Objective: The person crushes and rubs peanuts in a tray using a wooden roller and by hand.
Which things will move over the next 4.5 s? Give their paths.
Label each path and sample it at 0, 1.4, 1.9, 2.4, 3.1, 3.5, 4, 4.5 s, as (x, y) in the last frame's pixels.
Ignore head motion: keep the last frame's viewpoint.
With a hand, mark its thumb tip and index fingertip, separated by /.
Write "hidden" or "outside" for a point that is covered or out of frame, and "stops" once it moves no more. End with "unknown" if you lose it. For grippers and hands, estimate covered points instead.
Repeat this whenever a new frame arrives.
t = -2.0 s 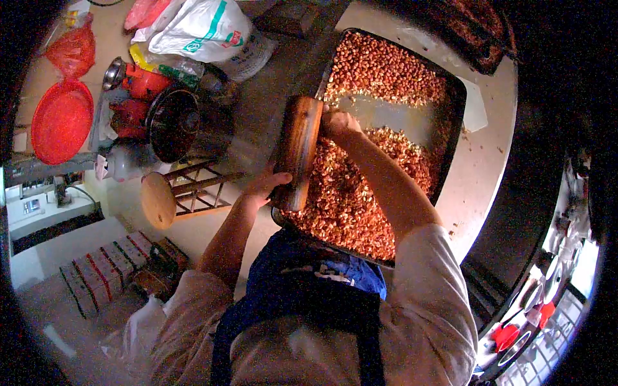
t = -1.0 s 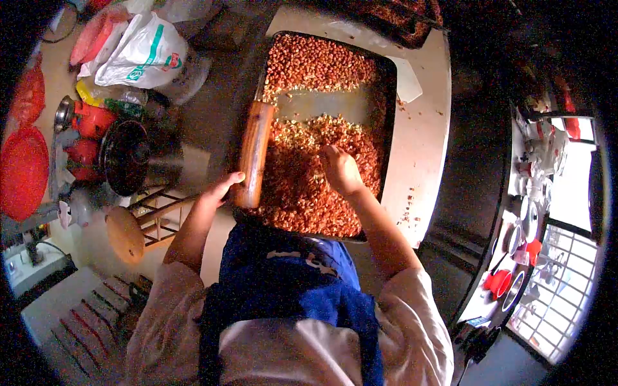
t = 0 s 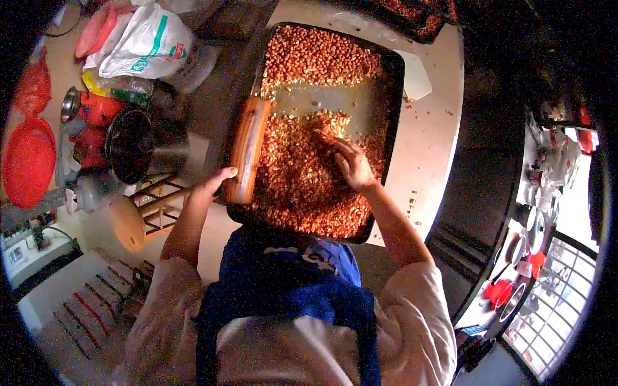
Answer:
wooden roller: (247, 151) (325, 96) (319, 107) (315, 118) (315, 118) (315, 118) (315, 118) (314, 123)
left hand: (240, 170)/(241, 166) (292, 116)/(297, 79) (288, 125)/(300, 104) (298, 96)/(295, 63) (321, 79)/(317, 48) (300, 55)/(278, 38) (321, 65)/(303, 48) (308, 131)/(300, 97)
right hand: (338, 156)/(334, 141) (287, 189)/(278, 167) (293, 193)/(292, 177) (359, 103)/(361, 90) (329, 59)/(345, 44) (364, 61)/(374, 55) (332, 66)/(341, 51) (332, 124)/(346, 104)

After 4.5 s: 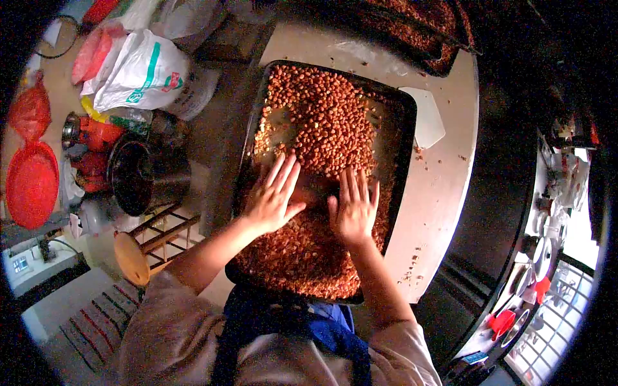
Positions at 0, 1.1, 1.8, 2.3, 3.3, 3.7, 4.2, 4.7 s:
wooden roller: (311, 193) (307, 178) (308, 122) (301, 148) (300, 130) (312, 158) (349, 136) (344, 182)
left hand: (305, 204)/(295, 164) (302, 191)/(297, 150) (299, 88)/(282, 62) (288, 154)/(283, 120) (298, 116)/(279, 79) (292, 176)/(304, 136) (348, 113)/(331, 80) (339, 221)/(333, 177)
right hand: (331, 194)/(348, 168) (313, 188)/(341, 159) (324, 93)/(350, 70) (317, 145)/(333, 128) (311, 114)/(341, 85) (330, 182)/(336, 141) (359, 110)/(381, 92) (357, 200)/(375, 177)

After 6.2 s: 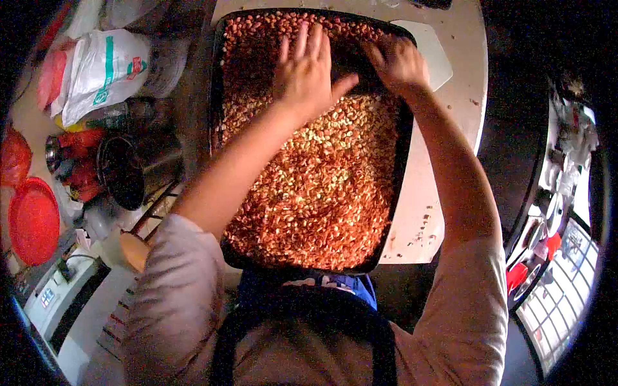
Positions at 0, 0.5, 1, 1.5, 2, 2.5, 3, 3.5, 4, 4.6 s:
wooden roller: (350, 75) (347, 60) (308, 98) (268, 62) (273, 63) (291, 75) (335, 109) (350, 62) (340, 61) (285, 93)
left hand: (355, 77)/(324, 30) (343, 43)/(303, 7) (290, 123)/(293, 75) (250, 22)/(214, 7) (256, 28)/(222, 2) (296, 55)/(256, 10) (307, 135)/(314, 92) (342, 37)/outside (327, 31)/(286, 1) (269, 115)/(262, 69)
right hand: (370, 49)/(383, 44) (357, 31)/(372, 29) (338, 110)/(334, 65) (271, 17)/outside (276, 31)/(310, 4) (305, 50)/(339, 22) (356, 130)/(368, 87) (367, 26)/(395, 9) (348, 25)/(368, 11) (318, 109)/(311, 62)

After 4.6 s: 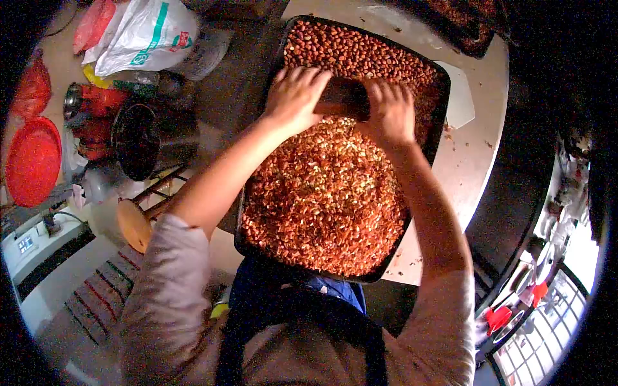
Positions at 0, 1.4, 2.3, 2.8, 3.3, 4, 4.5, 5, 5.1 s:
wooden roller: (340, 97) (372, 129) (384, 119) (345, 181) (324, 135) (345, 149) stops
left hand: (319, 113)/(327, 71) (347, 143)/(359, 107) (365, 133)/(379, 90) (305, 193)/(327, 151) (287, 170)/(273, 118) (327, 139)/(331, 100) (349, 80)/(340, 48) (328, 60)/(301, 33) (333, 55)/(309, 28)
right hand: (362, 120)/(369, 78) (388, 149)/(407, 113) (404, 121)/(422, 105) (382, 128)/(389, 109) (282, 137)/(276, 111) (404, 127)/(412, 113) (378, 78)/(396, 61) (416, 73)/(430, 69) (411, 67)/(421, 69)

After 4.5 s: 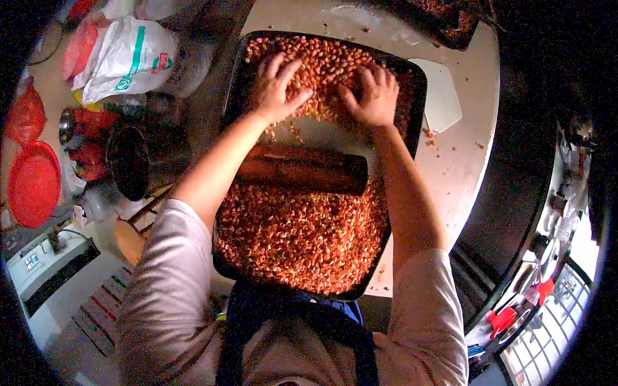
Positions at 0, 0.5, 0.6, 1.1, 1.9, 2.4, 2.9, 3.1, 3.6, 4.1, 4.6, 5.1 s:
wooden roller: (301, 170) (301, 170) (301, 170) (301, 170) (290, 145) (289, 173) (292, 156) (302, 153) (343, 103) (341, 158) (347, 125) (275, 148)
left hand: (311, 93)/(299, 60) (286, 75)/(257, 50) (291, 68)/(264, 43) (298, 64)/(268, 40) (289, 126)/(268, 84) (288, 205)/(275, 151) (294, 179)/(281, 121) (287, 171)/(294, 126) (336, 75)/(304, 35) (341, 200)/(330, 149) (350, 149)/(336, 95) (261, 167)/(254, 131)
right hand: (344, 87)/(362, 66) (386, 76)/(402, 68) (382, 69)/(394, 69) (368, 71)/(390, 66) (311, 113)/(343, 87) (310, 185)/(330, 160) (306, 169)/(327, 129) (325, 171)/(334, 133) (348, 67)/(364, 56) (357, 172)/(377, 145) (355, 132)/(378, 98) (294, 167)/(291, 134)

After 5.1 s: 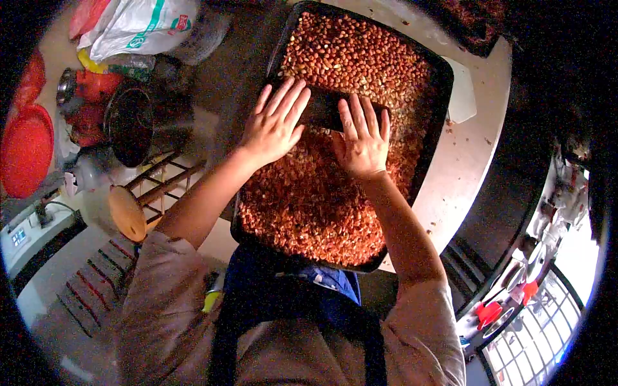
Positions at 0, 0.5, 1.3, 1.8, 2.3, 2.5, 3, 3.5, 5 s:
wooden roller: (326, 109) (329, 87) (334, 127) (334, 62) (335, 60) (337, 87) (382, 86) (391, 108) (338, 52)
left hand: (303, 127)/(307, 89) (331, 90)/(317, 42) (323, 184)/(308, 127) (331, 29)/outside (342, 37)/outside (315, 105)/(322, 59) (382, 79)/(373, 36) (393, 135)/(386, 86) (338, 29)/outside
right hand: (335, 132)/(343, 98) (335, 93)/(364, 65) (342, 167)/(358, 128) (359, 39)/(382, 19) (355, 42)/(384, 26) (347, 107)/(371, 71) (407, 74)/(422, 57) (409, 120)/(426, 98) (352, 26)/(386, 8)

